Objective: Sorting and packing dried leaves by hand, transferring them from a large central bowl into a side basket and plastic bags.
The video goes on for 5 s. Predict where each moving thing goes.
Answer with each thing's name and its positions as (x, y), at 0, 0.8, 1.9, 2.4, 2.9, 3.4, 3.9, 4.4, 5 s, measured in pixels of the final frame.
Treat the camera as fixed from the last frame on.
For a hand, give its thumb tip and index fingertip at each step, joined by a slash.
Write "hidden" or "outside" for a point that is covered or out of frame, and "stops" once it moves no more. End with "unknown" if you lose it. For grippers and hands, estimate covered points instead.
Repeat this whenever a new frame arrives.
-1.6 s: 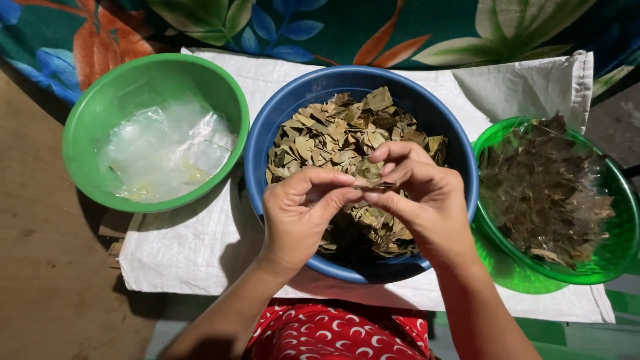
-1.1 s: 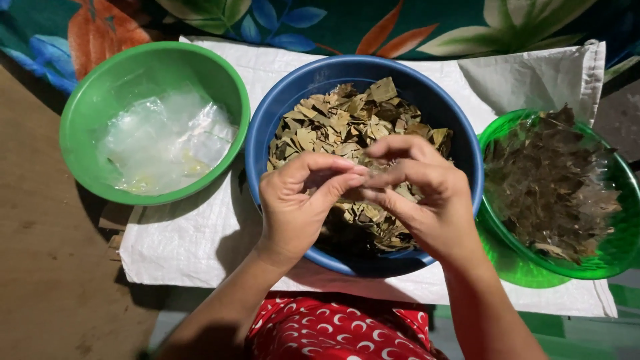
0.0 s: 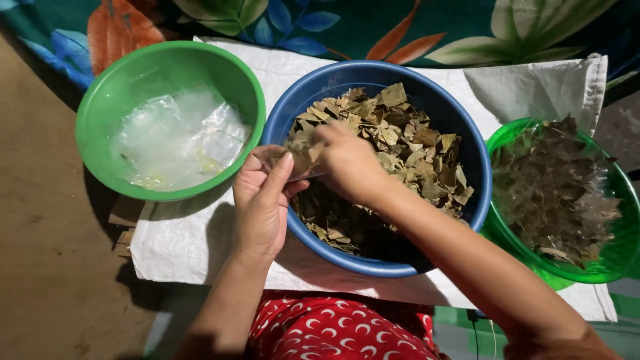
small clear plastic bag: (300, 160) (352, 174) (371, 183) (386, 179) (365, 171) (377, 177) (377, 179) (383, 193) (381, 191)
dried leaf piece: hidden hidden hidden hidden hidden (429, 172) (409, 176) (422, 192) (397, 191)
left hand: (289, 155)/(284, 151) (343, 168)/(338, 169) (373, 192)/(374, 177) (407, 189)/(395, 171) (359, 161)/(355, 155) (369, 172)/(363, 166) (364, 177)/(358, 172) (373, 184)/(371, 187) (387, 202)/(386, 183)
right hand: (320, 169)/(314, 168) (389, 168)/(386, 163) (386, 186)/(385, 185) (400, 176)/(406, 178) (435, 195)/(439, 182) (433, 182)/(425, 168) (416, 179)/(422, 178) (421, 189)/(415, 186) (402, 195)/(408, 186)

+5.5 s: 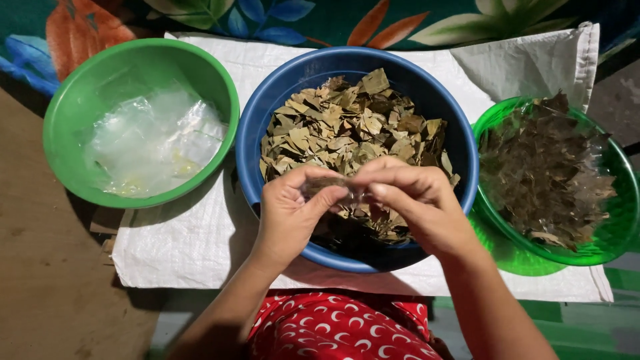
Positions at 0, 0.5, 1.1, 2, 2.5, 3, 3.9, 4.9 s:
small clear plastic bag: (338, 189) (470, 154) (488, 140) hidden hidden hidden hidden hidden
left hand: (345, 192)/(344, 182) (336, 192)/(337, 177) (338, 192)/(342, 182) (337, 190)/(339, 181) (341, 190)/(344, 182) (340, 189)/(342, 180) (325, 182)/(328, 174) (181, 105)/(183, 98)
right hand: (370, 189)/(353, 183) (510, 165)/(508, 170) (493, 141)/(497, 140) (437, 147)/(431, 145) (359, 198)/(347, 193) (386, 246)/(385, 178) (417, 152)/(411, 149) (403, 188)/(402, 178)

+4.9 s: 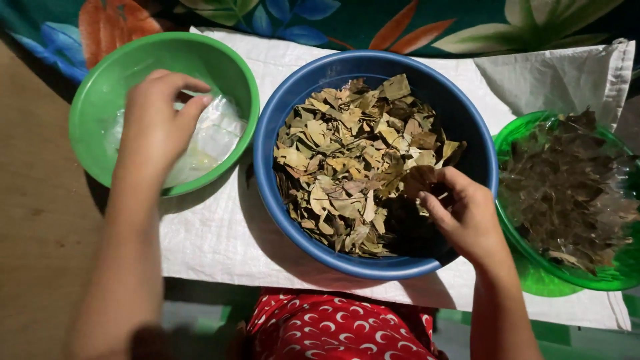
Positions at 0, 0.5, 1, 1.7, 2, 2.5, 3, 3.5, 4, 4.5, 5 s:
small clear plastic bag: hidden hidden (166, 76) (334, 145) (351, 161) (363, 164) (358, 165) (366, 175) (368, 169) (373, 178) (373, 176)
small stack of dried leaves: (420, 180) (401, 181) (407, 185) (401, 182) (410, 178) (426, 150) (426, 138) (421, 135) (425, 138) (416, 147) (409, 174)
left hand: (207, 96)/(209, 90) (203, 103)/(187, 96) (164, 66)/(167, 66) (329, 138)/(335, 131) (350, 145)/(350, 142) (360, 154)/(357, 149) (342, 143)/(349, 157) (357, 160)/(363, 156) (365, 172)/(352, 138) (363, 175)/(352, 139) (360, 164)/(355, 143)
right hand: (421, 195)/(421, 185) (418, 206)/(405, 167) (421, 197)/(424, 198) (403, 189)/(402, 167) (410, 186)/(411, 164) (436, 156)/(444, 142) (439, 141)/(447, 130) (424, 140)/(437, 136) (435, 143)/(453, 135) (423, 150)/(435, 144) (413, 184)/(416, 171)

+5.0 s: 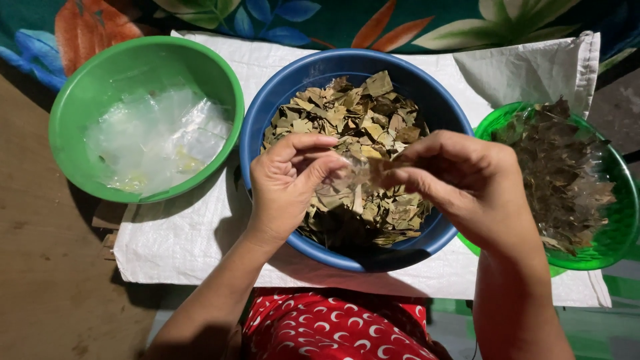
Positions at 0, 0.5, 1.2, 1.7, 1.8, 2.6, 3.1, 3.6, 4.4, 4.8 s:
small clear plastic bag: (355, 174) (368, 179) (353, 170) (354, 182) (354, 182) (360, 187) (365, 187) (332, 173) (345, 177) (327, 168)
small stack of dried leaves: (388, 170) (390, 172) (404, 156) (391, 163) (388, 167) (382, 187) (375, 188) hidden hidden hidden
left hand: (342, 162)/(335, 142) (355, 176)/(351, 152) (339, 172)/(345, 165) (351, 180)/(353, 173) (353, 181)/(351, 172) (364, 202)/(357, 143) (362, 190)/(365, 180) (329, 170)/(331, 164) (342, 189)/(342, 168) (328, 180)/(329, 169)
right hand: (392, 179)/(395, 166) (398, 174)/(399, 159) (413, 162)/(422, 146) (402, 169)/(408, 157) (399, 178)/(402, 165) (384, 199)/(405, 193) (395, 194)/(388, 192) (378, 167)/(381, 159) (391, 187)/(389, 175) (423, 185)/(413, 158)

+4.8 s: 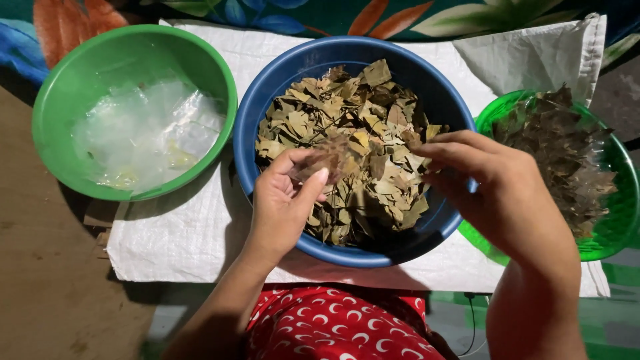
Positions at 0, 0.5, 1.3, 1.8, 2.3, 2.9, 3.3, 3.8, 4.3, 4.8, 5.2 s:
small clear plastic bag: (324, 162) (338, 172) (356, 185) (351, 186) (347, 172) (352, 175) (356, 178) (359, 175) (353, 179) (347, 184) (360, 177)
dried leaf piece: hidden hidden (395, 164) (405, 154) (398, 142) (397, 169) (391, 169) (394, 171) (377, 178) hidden hidden
left hand: (325, 174)/(326, 163) (339, 182)/(337, 163) (338, 183)/(336, 182) (332, 180)/(337, 181) (326, 162)/(334, 165) (333, 166)/(338, 168) (334, 167)/(340, 167) (357, 195)/(350, 165) (358, 193)/(356, 167) (363, 192)/(363, 184) (355, 186)/(356, 178)
right hand: (424, 178)/(414, 151) (359, 202)/(353, 197) (409, 168)/(411, 148) (424, 158)/(428, 146) (410, 148)/(428, 143) (413, 175)/(423, 168) (406, 177)/(412, 169) (411, 174)/(417, 169) (400, 186)/(393, 175) (367, 175)/(365, 178) (383, 201)/(398, 134)

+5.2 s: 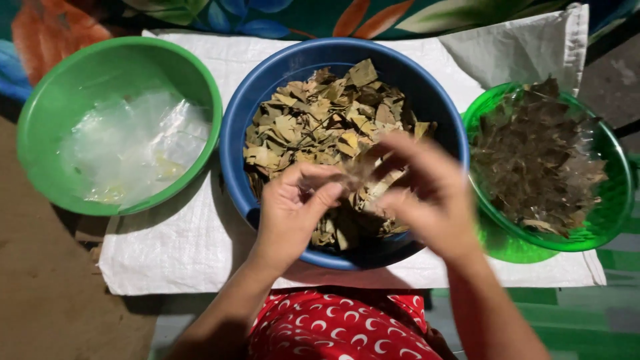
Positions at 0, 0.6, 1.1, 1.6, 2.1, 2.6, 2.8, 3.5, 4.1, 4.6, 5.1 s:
small clear plastic bag: (345, 180) (514, 187) (501, 167) (531, 212) (498, 175) hidden hidden hidden hidden hidden hidden
handful of dried leaves: hidden hidden hidden hidden hidden hidden hidden (382, 183) (392, 171) (382, 163) hidden
left hand: (341, 189)/(340, 181) (330, 199)/(328, 182) (331, 199)/(328, 185) (330, 199)/(328, 185) (328, 197)/(326, 184) (323, 189)/(321, 180) (320, 190)/(319, 181) (327, 192)/(324, 179) (389, 223)/(374, 171) (308, 217)/(335, 208) (328, 228)/(338, 224)
right hand: (367, 203)/(378, 135) (528, 191)/(528, 192) (503, 183)/(494, 180) (533, 215)/(537, 213) (494, 189)/(488, 182) (371, 202)/(363, 181) (341, 233)/(328, 188) (381, 201)/(376, 197) (379, 179)/(379, 178) (394, 193)/(385, 175) (378, 219)/(366, 207)

